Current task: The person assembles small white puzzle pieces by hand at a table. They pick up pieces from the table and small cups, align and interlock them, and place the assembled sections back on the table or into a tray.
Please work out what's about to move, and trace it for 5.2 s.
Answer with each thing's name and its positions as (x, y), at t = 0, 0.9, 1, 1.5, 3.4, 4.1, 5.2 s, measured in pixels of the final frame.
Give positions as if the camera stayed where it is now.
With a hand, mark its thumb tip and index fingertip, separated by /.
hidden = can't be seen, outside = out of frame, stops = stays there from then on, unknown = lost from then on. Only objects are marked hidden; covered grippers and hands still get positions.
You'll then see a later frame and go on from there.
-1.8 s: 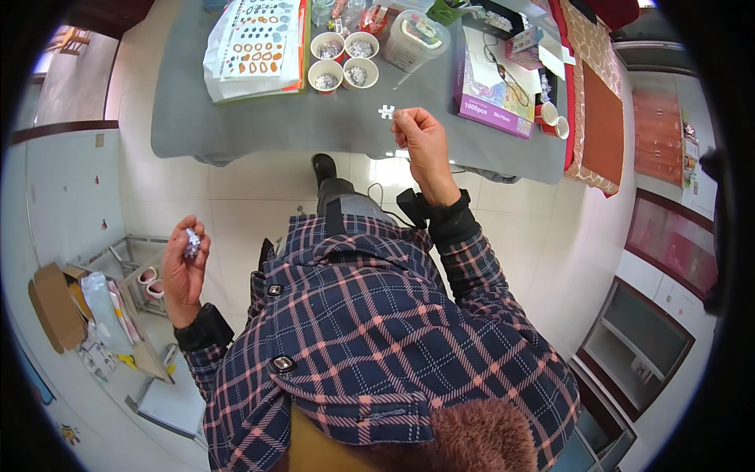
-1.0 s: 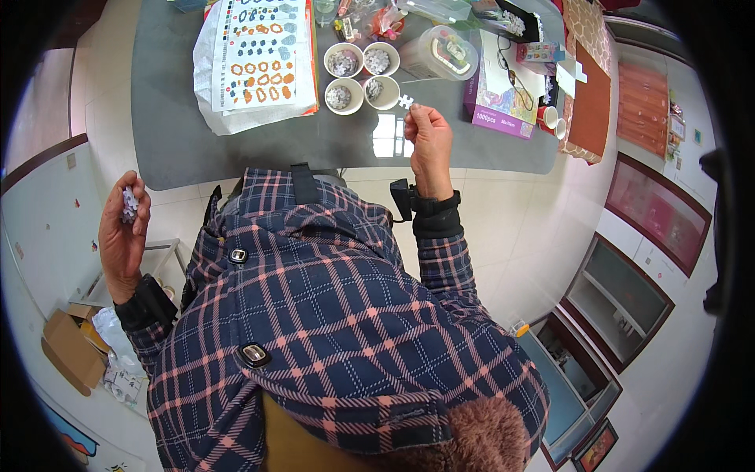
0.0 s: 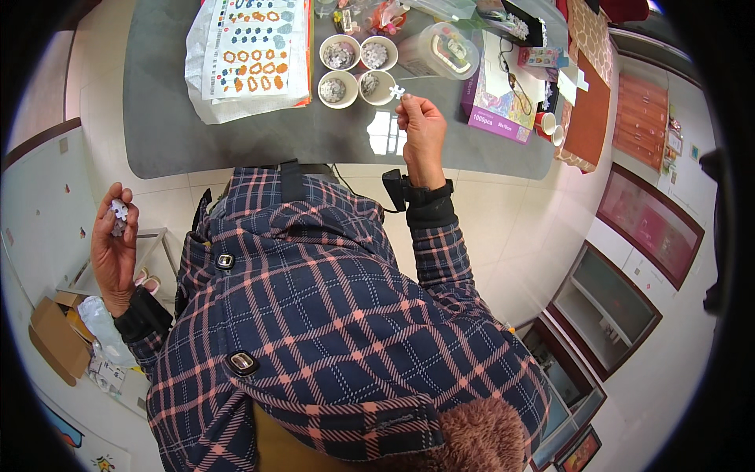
handful of white puzzle pieces: (118, 217) (114, 228) (113, 228) (112, 223) (109, 224) (160, 150) (271, 109)
white puzzle piece: (396, 91) (393, 87) (394, 87) (394, 92) (380, 82) hidden hidden
left hand: (110, 211)/(119, 184) (105, 221)/(112, 201) (105, 221)/(112, 201) (104, 217)/(111, 197) (102, 218)/(106, 197) (158, 136)/(183, 120) (284, 92)/(305, 89)
right hand: (406, 95)/(404, 101) (403, 90)/(401, 96) (403, 91)/(401, 97) (403, 94)/(401, 102) (391, 84)/(388, 93) (354, 46)/(351, 53) (303, 108)/(304, 87)

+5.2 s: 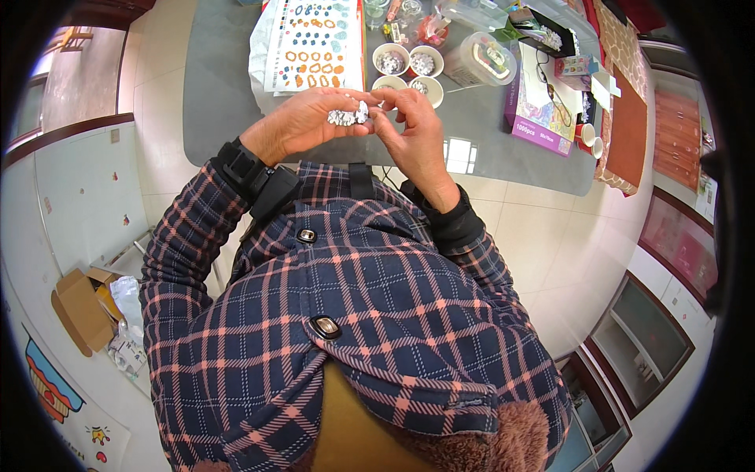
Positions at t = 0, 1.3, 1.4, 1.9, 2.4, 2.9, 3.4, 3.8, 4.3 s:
handful of white puzzle pieces: (347, 116) (340, 125) (340, 123) (334, 131) (335, 132) (326, 137) (306, 139) (304, 136) (309, 133)
white puzzle piece: hidden hidden hidden (363, 113) (360, 113) (384, 105) (443, 111) (441, 101) hidden
white puzzle piece: hidden hidden hidden hidden hidden (351, 120) (329, 118) (327, 115) (333, 111)
left hand: (360, 101)/(377, 101) (353, 110)/(367, 115) (354, 106)/(367, 114) (358, 111)/(364, 126) (360, 116)/(363, 131) (348, 125)/(351, 136) (329, 123)/(333, 134) (327, 120)/(331, 131) (331, 116)/(338, 130)
right hand: (377, 117)/(378, 98) (367, 128)/(364, 112) (369, 125)/(368, 114) (373, 108)/(369, 110) (373, 107)/(369, 109) (396, 103)/(395, 111) (452, 113)/(451, 120) (450, 103)/(449, 109) (431, 84)/(427, 91)

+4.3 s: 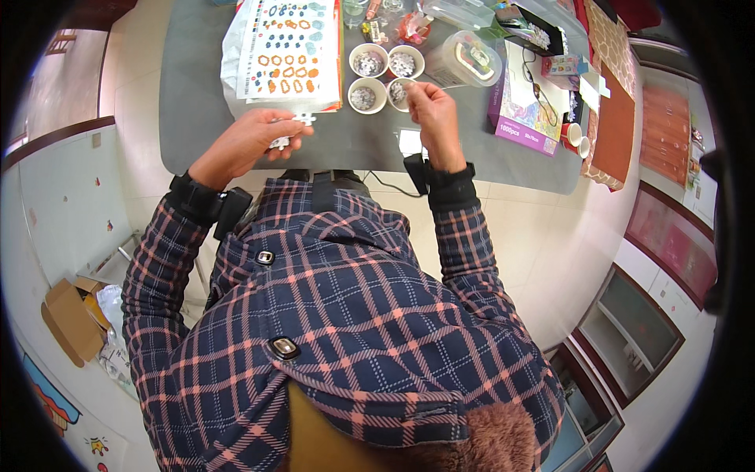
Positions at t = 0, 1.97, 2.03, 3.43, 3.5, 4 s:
white puzzle piece: (304, 118) (385, 122) (385, 122) (399, 128) stops
right hand: (408, 85)/(405, 92) (393, 125)/(396, 133) (393, 127)/(396, 135) (405, 136)/(405, 141) stops

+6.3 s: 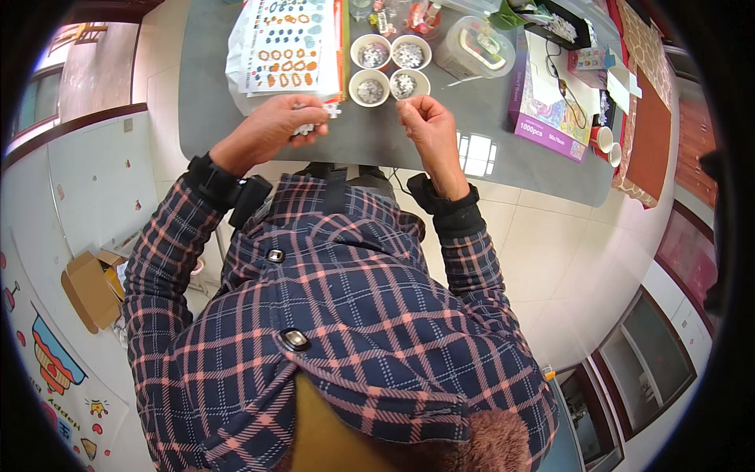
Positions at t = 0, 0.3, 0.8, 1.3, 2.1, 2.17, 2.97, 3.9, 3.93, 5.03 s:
handful of white puzzle pieces: (304, 129) (312, 126) (320, 131) (317, 121) (312, 128) (311, 128) (312, 129) (331, 134) (331, 135) (321, 125)
white puzzle piece: (333, 111) (339, 113) (346, 122) (346, 123) (391, 109) (391, 109) (436, 110) (446, 129) stops
white and pink puzzle piece: hidden hidden hidden hidden (329, 120) (329, 119) (330, 123) (349, 124) (350, 124) (362, 120)
left hand: (327, 113)/(327, 121) (336, 112)/(337, 119) (338, 113)/(346, 125) (342, 118)/(342, 124) (326, 117)/(341, 119) (326, 118)/(341, 119) (327, 122)/(340, 120) (346, 127)/(362, 121) (347, 128)/(362, 122) (338, 102)/(346, 121)
right hand: (399, 106)/(398, 112) (359, 117)/(360, 117) (370, 129)/(369, 122) (367, 119)/(363, 124) (404, 111)/(401, 117) (406, 110)/(403, 117) (443, 117)/(441, 123) (354, 129)/(354, 127) (354, 130)/(354, 128) (376, 121)/(373, 125)

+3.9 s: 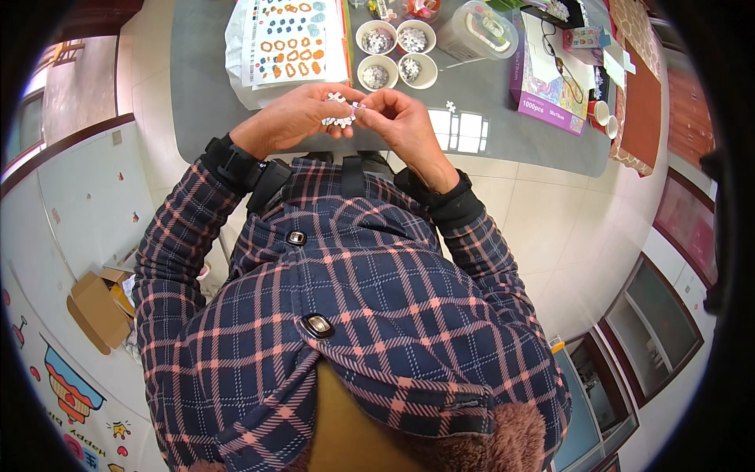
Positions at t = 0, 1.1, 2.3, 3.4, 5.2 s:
handful of white puzzle pieces: (337, 118) (327, 109) (318, 114) (321, 113) (326, 105)
white and pink puzzle piece: (356, 106) (368, 102) (430, 73) hidden hidden
left hand: (355, 110)/(368, 105) (344, 85)/(351, 104) (322, 112)/(341, 109) (338, 101)/(341, 107) (345, 111)/(347, 110)
right hand: (362, 111)/(360, 110) (382, 102)/(379, 106) (440, 77)/(438, 86) (352, 99)/(350, 104) (363, 109)/(363, 115)

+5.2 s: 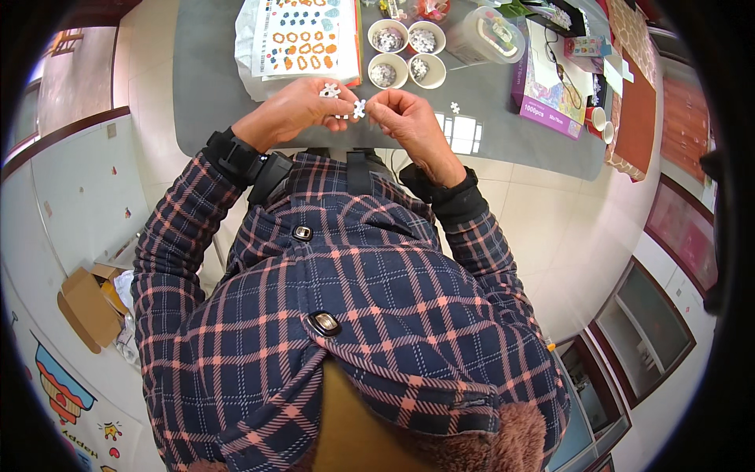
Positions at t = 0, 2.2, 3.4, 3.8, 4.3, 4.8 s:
white puzzle piece: (360, 109) (379, 88) hidden hidden hidden hidden
white puzzle piece: hidden hidden (360, 94) (362, 93) (357, 94) (420, 62)
left hand: (353, 107)/(354, 105) (333, 86)/(352, 91) (352, 96)/(365, 94) (349, 96)/(358, 100) (351, 102)/(350, 106) (341, 99)/(342, 105)
right hand: (371, 105)/(369, 112) (393, 88)/(391, 93) (362, 105)/(358, 106) (366, 101)/(366, 106) (364, 101)/(365, 103) (424, 59)/(422, 67)

